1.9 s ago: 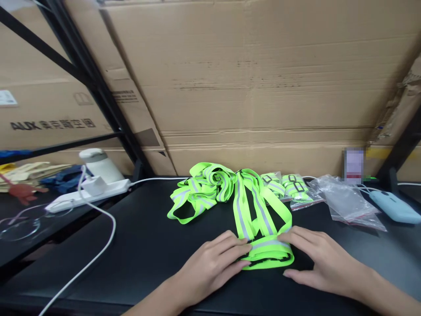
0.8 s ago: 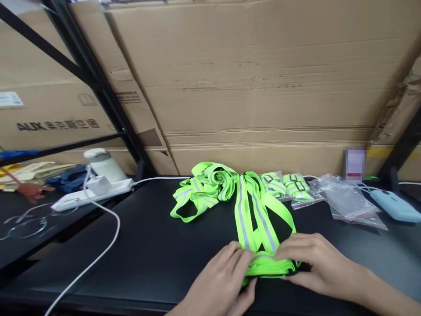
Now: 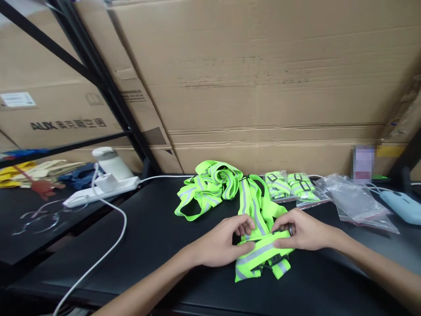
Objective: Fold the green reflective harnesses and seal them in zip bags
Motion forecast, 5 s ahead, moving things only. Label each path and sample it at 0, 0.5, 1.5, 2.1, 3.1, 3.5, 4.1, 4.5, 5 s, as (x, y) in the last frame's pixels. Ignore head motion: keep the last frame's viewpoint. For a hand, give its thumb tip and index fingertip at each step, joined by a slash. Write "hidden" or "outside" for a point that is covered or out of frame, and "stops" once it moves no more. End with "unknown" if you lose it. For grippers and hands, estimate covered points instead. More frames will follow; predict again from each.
green reflective harness: (263, 233) (262, 233) (265, 217) (264, 222) (264, 218) (267, 217) (269, 226) (269, 228) (267, 229)
left hand: (258, 242)/(258, 237) (269, 225)/(264, 226) (266, 222)/(262, 226) (265, 228)/(251, 237) (260, 219)/(256, 224) (257, 236)/(249, 229) (265, 226)/(255, 233) (265, 225)/(259, 217) (263, 218)/(261, 219)
right hand: (274, 249)/(273, 237) (276, 273)/(265, 241) (275, 227)/(271, 223) (275, 231)/(267, 219) (277, 236)/(267, 217) (274, 226)/(272, 222) (273, 240)/(271, 212) (274, 226)/(271, 219) (271, 259)/(269, 227)

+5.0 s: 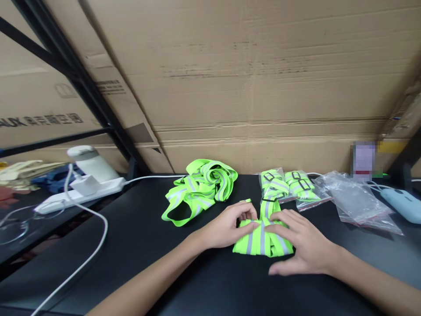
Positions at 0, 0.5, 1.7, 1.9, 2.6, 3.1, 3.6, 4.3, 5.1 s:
green reflective harness: (263, 236) (263, 229) (270, 235) (271, 235) (273, 238) (273, 230) (261, 210) (265, 227) (266, 237)
clear zip bag: (358, 198) (358, 198) (358, 198) (358, 198) (358, 198) (358, 198) (349, 194) (349, 202) (292, 190)
left hand: (259, 224)/(257, 224) (255, 213)/(246, 213) (269, 244)/(267, 219) (268, 239)/(268, 210) (274, 224)/(274, 222) (271, 213)/(270, 213) (254, 195)/(253, 195) (263, 211)/(262, 212) (265, 219)/(263, 220)
right hand: (268, 271)/(265, 233) (273, 240)/(264, 232) (272, 229)/(268, 214) (273, 229)/(266, 210) (277, 219)/(275, 207) (324, 177)/(324, 182) (327, 199)/(341, 203) (338, 172)/(349, 184) (286, 210)/(285, 212)

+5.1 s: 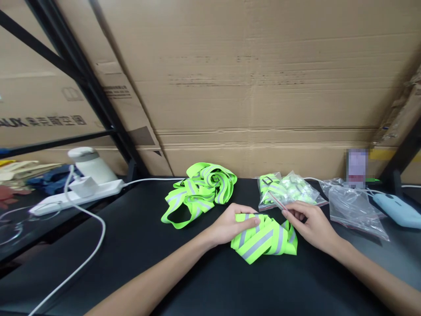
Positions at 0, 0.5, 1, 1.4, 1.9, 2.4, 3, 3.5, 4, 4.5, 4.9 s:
green reflective harness: (264, 238) (272, 263) (272, 262) (275, 267) (275, 261) (278, 264) (276, 264) (268, 224) (257, 216) (254, 210) (254, 209)
clear zip bag: (289, 193) (290, 201) (294, 215) (294, 219) (291, 223) (291, 199) (298, 211) (300, 198) (307, 201) stops
left hand: (264, 220)/(261, 222) (270, 241)/(273, 222) (269, 239)/(271, 205) (271, 243)/(279, 212) (271, 239)/(277, 225) (273, 240)/(279, 213) (273, 242)/(275, 233) (259, 206)/(260, 202) (251, 198)/(251, 195) (250, 195)/(250, 192) (249, 195)/(249, 193)
right hand: (284, 212)/(282, 214) (281, 217)/(293, 224) (279, 218)/(285, 222) (278, 219)/(277, 204) (282, 211)/(281, 203) (290, 218)/(281, 214) (283, 219)/(274, 215) (289, 210)/(293, 209) (292, 207)/(292, 204) (290, 209)/(290, 208) (291, 211)/(290, 210)

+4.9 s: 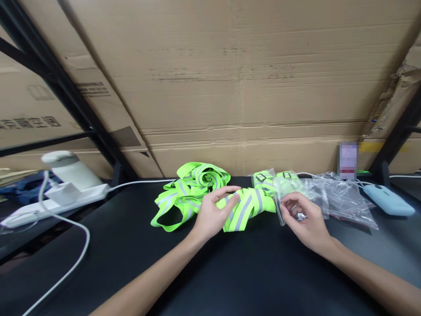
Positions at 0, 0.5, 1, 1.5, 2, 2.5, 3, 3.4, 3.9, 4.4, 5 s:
green reflective harness: (247, 207) (258, 209) (261, 210) (256, 200) (262, 199) (252, 191) (254, 195) (252, 195) (253, 192) (251, 192) (258, 191)
clear zip bag: (300, 198) (297, 225) (297, 220) (295, 214) (297, 219) (287, 228) (286, 226) (285, 215) (290, 210) (286, 212) (284, 220)
left hand: (241, 194)/(241, 191) (250, 200)/(252, 191) (261, 218)/(258, 196) (255, 207)/(248, 194) (260, 208)/(251, 200) (254, 202)/(238, 200) (259, 208)/(253, 197) (260, 210)/(256, 198) (262, 208)/(257, 198) (261, 206)/(257, 199) (265, 212)/(260, 204)
right hand: (284, 208)/(283, 206) (268, 226)/(260, 224) (272, 221)/(263, 222) (271, 215)/(275, 209) (264, 222)/(270, 217) (263, 220)/(266, 223) (264, 220)/(270, 226) (262, 222)/(267, 229) (264, 220)/(268, 232) (263, 222)/(264, 236) (262, 223)/(259, 238)

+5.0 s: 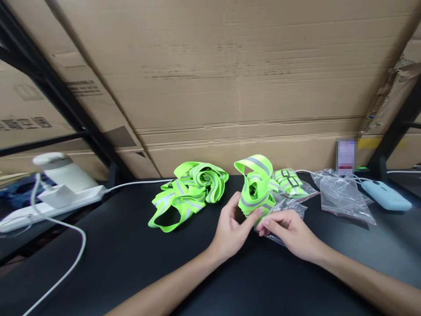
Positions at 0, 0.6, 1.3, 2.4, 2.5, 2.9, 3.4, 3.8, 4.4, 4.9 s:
green reflective harness: (257, 189) (264, 208) (272, 208) (284, 201) (284, 201) (285, 204) (283, 207) (278, 212) (276, 222) (276, 219)
clear zip bag: (283, 218) (296, 274) (293, 276) (252, 267) (254, 269) (251, 265) (252, 265) (251, 263) (254, 267) (255, 264)
left hand: (264, 210)/(258, 202) (268, 222)/(267, 203) (268, 221)/(257, 211) (268, 220)/(270, 224) (270, 221)/(268, 231) (270, 220)/(272, 220) (268, 224)/(275, 216) (268, 221)/(274, 220) (275, 249)/(275, 221) (274, 229)/(275, 224)
right hand: (261, 221)/(258, 236) (271, 227)/(270, 187) (271, 227)/(266, 208) (275, 213)/(275, 195) (273, 215)/(274, 196) (276, 218)/(272, 199) (273, 222)/(270, 205) (280, 206)/(275, 192) (277, 218)/(281, 205) (279, 205)/(281, 195)

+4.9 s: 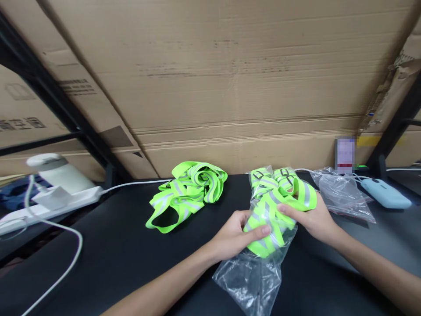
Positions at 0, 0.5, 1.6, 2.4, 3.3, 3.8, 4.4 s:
green reflective harness: (275, 219) (266, 231) (251, 259) (248, 254) (246, 252) (261, 246) (260, 245)
clear zip bag: (254, 265) (252, 261) (250, 259) (246, 253) (246, 252) (262, 247) (262, 247)
left hand: (272, 229)/(274, 224) (271, 228)/(271, 230) (266, 218)/(268, 220) (261, 209)/(267, 208) (259, 206)/(264, 208) (254, 204)/(257, 201) (255, 205)/(252, 201)
right hand: (278, 205)/(279, 195) (279, 196)/(283, 212) (274, 208)/(273, 217) (265, 233)/(257, 217) (265, 232)/(266, 234) (272, 213)/(272, 194) (272, 229)/(300, 236)

